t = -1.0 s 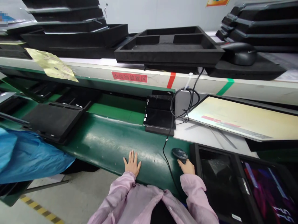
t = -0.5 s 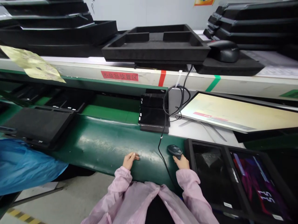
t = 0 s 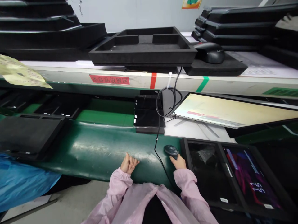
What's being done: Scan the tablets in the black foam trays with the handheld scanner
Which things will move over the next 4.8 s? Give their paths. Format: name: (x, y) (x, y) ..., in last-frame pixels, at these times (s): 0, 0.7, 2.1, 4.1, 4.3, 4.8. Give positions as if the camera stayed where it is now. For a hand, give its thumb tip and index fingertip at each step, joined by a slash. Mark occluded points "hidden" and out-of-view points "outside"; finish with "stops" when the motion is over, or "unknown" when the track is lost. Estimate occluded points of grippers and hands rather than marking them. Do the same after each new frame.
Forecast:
black foam tray: (60, 106) (60, 106) (60, 106) (94, 99) (122, 102) (138, 111)
stack of plastic-wrapped tablets: (60, 105) (60, 105) (60, 105) (92, 94) (117, 91) (138, 104)
left hand: (127, 152)/(130, 165) (132, 151)/(139, 149) (138, 166)/(143, 154) (117, 109)/(115, 111) (150, 115)/(147, 116) (149, 116)/(145, 116)

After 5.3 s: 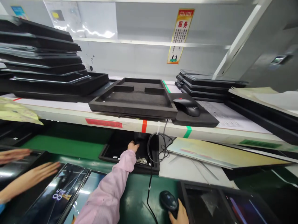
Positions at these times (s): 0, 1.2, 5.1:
stack of plastic-wrapped tablets: (129, 149) hidden (139, 169)
left hand: (137, 145)/(135, 146) (94, 205)/(95, 207) (106, 133)/(104, 131)

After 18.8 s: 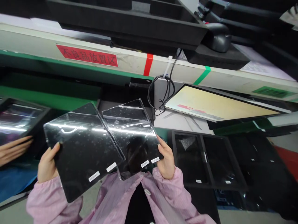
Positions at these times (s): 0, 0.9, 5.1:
black foam tray: (123, 100) (123, 100) (137, 102)
stack of plastic-wrapped tablets: (105, 146) (110, 143) (138, 101)
right hand: (158, 144)/(156, 135) (153, 139)/(151, 131) unknown

